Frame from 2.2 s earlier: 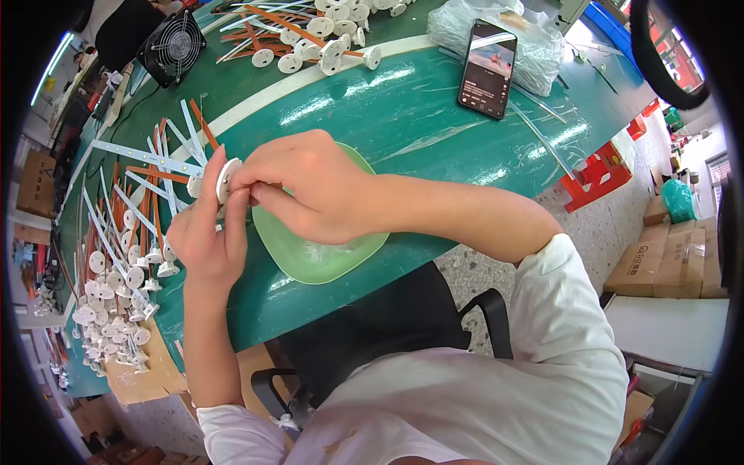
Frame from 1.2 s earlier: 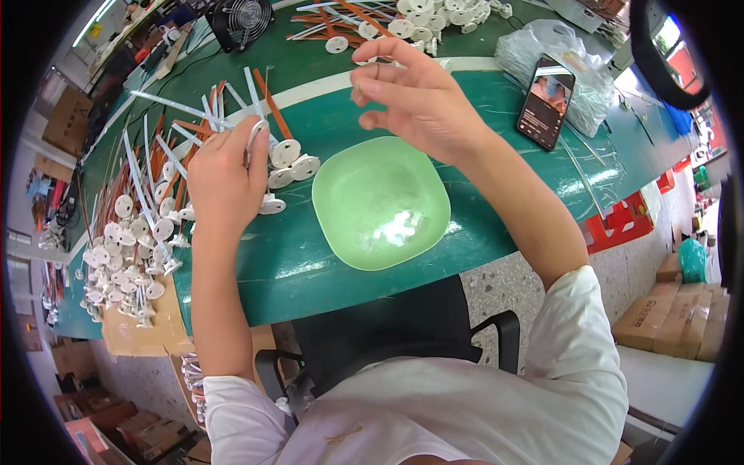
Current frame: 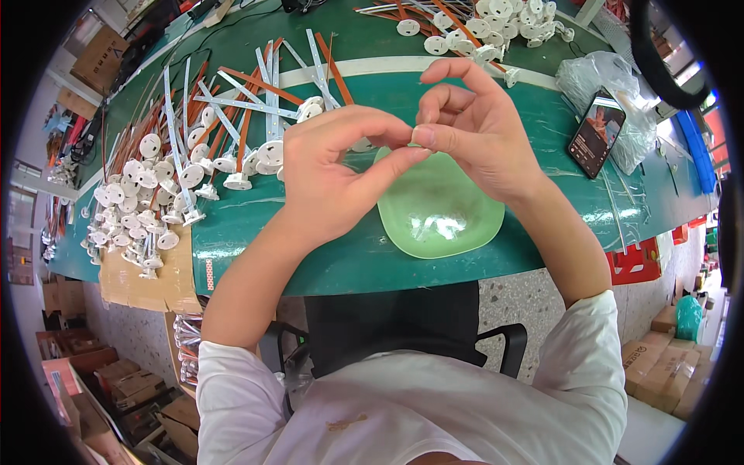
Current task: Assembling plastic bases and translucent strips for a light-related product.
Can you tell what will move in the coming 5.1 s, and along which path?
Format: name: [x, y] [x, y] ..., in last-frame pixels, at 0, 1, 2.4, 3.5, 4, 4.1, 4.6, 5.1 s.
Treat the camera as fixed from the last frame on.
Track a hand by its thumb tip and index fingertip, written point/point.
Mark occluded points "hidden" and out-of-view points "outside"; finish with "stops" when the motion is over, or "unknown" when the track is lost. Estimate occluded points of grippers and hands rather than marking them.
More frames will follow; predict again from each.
LED strip with round white base: [485, 53] [485, 53] [485, 53] [469, 62] [370, 151] [370, 157] [401, 112] [393, 106]
left hand: [415, 150]/[408, 137] [401, 137]/[405, 132] [376, 134]/[390, 121] [407, 153]/[409, 146] [386, 151]/[392, 99] [380, 157]/[389, 109] [394, 135]/[389, 89] [378, 123]/[382, 84]

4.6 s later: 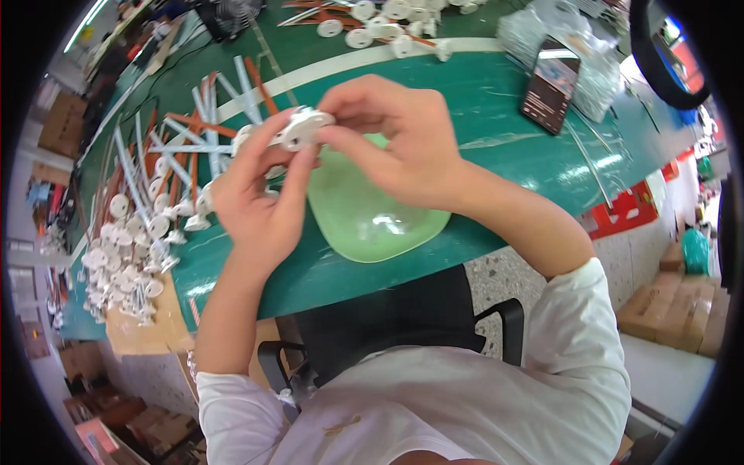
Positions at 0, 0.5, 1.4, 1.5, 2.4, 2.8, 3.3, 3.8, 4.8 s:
LED strip with round white base: [302, 128] [297, 124] [291, 155] [291, 159] [278, 146] [315, 159] [304, 164] [271, 173] [272, 162]
left hand: [310, 149]/[291, 108] [292, 143]/[286, 104] [279, 163]/[277, 134] [281, 163]/[280, 136] [282, 147]/[289, 111] [322, 155]/[328, 133] [325, 163]/[318, 134] [319, 168]/[289, 136] [312, 157]/[291, 134]
right hand: [329, 134]/[324, 118] [323, 131]/[321, 112] [312, 165]/[301, 139] [311, 171]/[299, 145] [339, 188]/[339, 160] [391, 226]/[377, 220] [371, 200]/[372, 196] [323, 161]/[326, 157] [356, 168]/[359, 158]

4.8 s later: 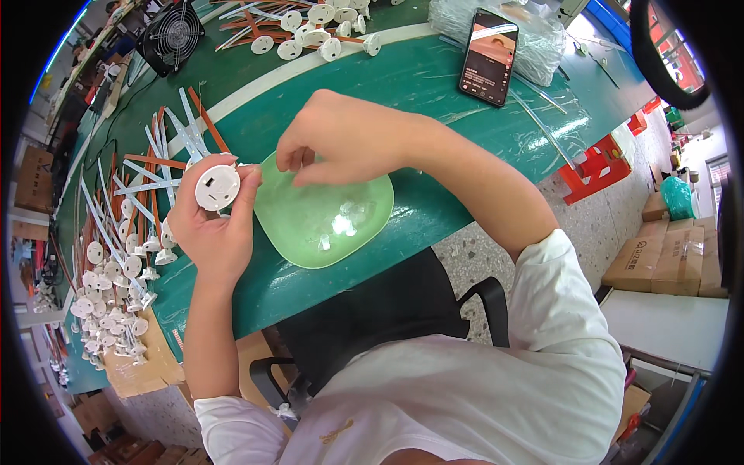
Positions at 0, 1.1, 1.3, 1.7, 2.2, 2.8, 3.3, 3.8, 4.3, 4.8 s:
LED strip with round white base: [217, 187] [215, 192] [219, 201] [218, 200] [239, 196] [224, 191] [225, 191] [230, 184] [244, 159] [255, 152]
left hand: [256, 176]/[233, 158] [266, 182]/[230, 156] [262, 184]/[234, 162] [260, 180]/[234, 164] [277, 187]/[254, 164] [253, 193]/[237, 157] [252, 178]/[239, 160] [253, 176]/[242, 155] [243, 173]/[235, 115] [252, 172]/[248, 122]
right hand: [300, 178]/[302, 168] [277, 163]/[281, 159] [273, 170]/[281, 170] [277, 166]/[282, 169] [281, 179]/[284, 169] [277, 186]/[286, 174] [270, 173]/[270, 163] [278, 162]/[274, 159] [278, 163]/[269, 162] [278, 167]/[270, 165]

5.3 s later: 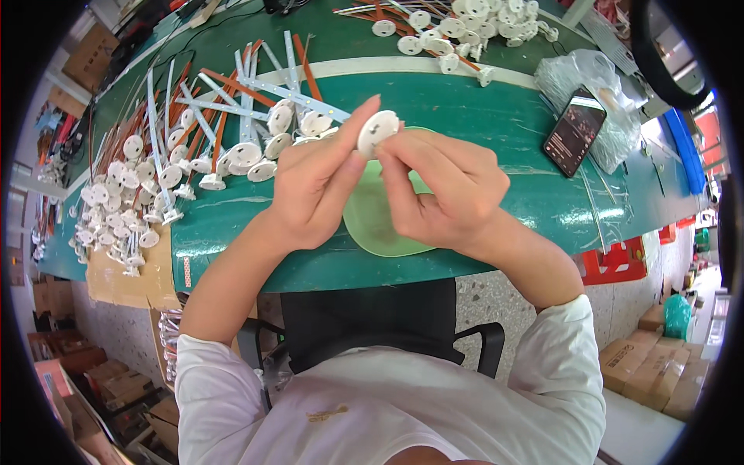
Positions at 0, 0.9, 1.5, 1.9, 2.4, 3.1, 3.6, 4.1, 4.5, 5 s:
LED strip with round white base: [378, 133] [374, 115] [377, 110] [372, 108] [368, 109] [373, 104] [372, 110] [368, 102] [380, 108] [334, 97]
left hand: [361, 153]/[378, 97] [358, 140]/[368, 84] [359, 145]/[370, 89] [359, 136]/[360, 85] [362, 141]/[361, 90] [363, 128]/[365, 91] [363, 137]/[369, 90] [356, 128]/[354, 84] [365, 138]/[364, 88] [332, 110]/[331, 84]
right hand: [392, 150]/[392, 146] [382, 136]/[379, 130] [389, 132]/[379, 123] [385, 124]/[379, 118] [383, 123]/[373, 116] [386, 120]/[383, 112] [385, 120]/[382, 116] [383, 117]/[375, 107] [385, 121]/[381, 115] [414, 73]/[399, 70]

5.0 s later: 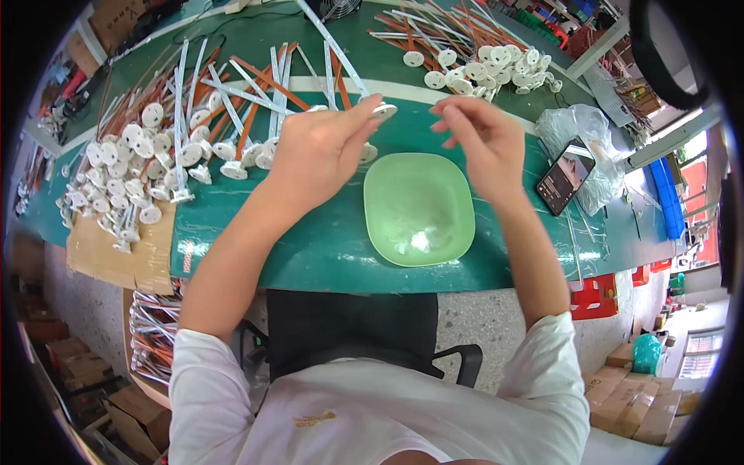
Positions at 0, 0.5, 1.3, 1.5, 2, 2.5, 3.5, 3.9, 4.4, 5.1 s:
LED strip with round white base: [381, 113] [354, 130] hidden hidden hidden hidden hidden hidden hidden hidden
LED strip with round white base: [413, 58] [421, 56] [401, 137] [394, 136] [396, 136] [397, 140] [384, 128] [392, 139] [393, 124] [389, 125]
left hand: [376, 124]/[382, 100] [355, 119]/[335, 106] [398, 147]/[415, 114] [399, 144]/[409, 115] [398, 145]/[415, 115] [402, 148]/[414, 119] [403, 149]/[404, 106] [405, 164]/[415, 122] [405, 149]/[407, 98] [404, 150]/[406, 102]
right hand: [454, 108]/[439, 102] [416, 58]/[412, 57] [423, 146]/[424, 125] [413, 145]/[411, 130] [412, 223]/[404, 205] [423, 239]/[417, 234] [425, 139]/[423, 138] [431, 158]/[429, 153] [427, 153]/[434, 144] [419, 148]/[417, 140]

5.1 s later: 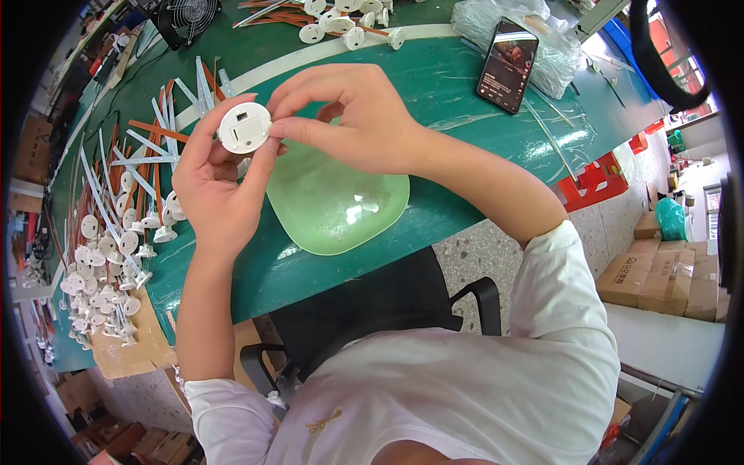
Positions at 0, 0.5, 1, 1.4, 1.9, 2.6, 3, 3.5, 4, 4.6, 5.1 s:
LED strip with round white base: [244, 128] [234, 122] [230, 123] [226, 128] [228, 143] [269, 122] [275, 124] [273, 129] [220, 110] hidden hidden
LED strip with round white base: [315, 5] [315, 5] [315, 5] [315, 5] [315, 5] [315, 5] [315, 5] [315, 5] [308, 6] [290, 105] [279, 155]
left hand: [277, 139]/[252, 93] [269, 134]/[236, 90] [262, 134]/[238, 93] [262, 134]/[232, 91] [264, 147]/[236, 104] [259, 147]/[251, 85] [280, 151]/[258, 88] [291, 146]/[272, 93] [225, 116]/[217, 98] [257, 139]/[244, 82] [300, 155]/[291, 106]
right hand: [286, 130]/[282, 122] [282, 122]/[275, 116] [289, 136]/[277, 121] [286, 134]/[280, 123] [292, 134]/[289, 128] [312, 117]/[310, 114] [304, 129]/[302, 124] [302, 139]/[280, 132] [307, 1]/outside [304, 101]/[283, 91] [311, 155]/[288, 150]

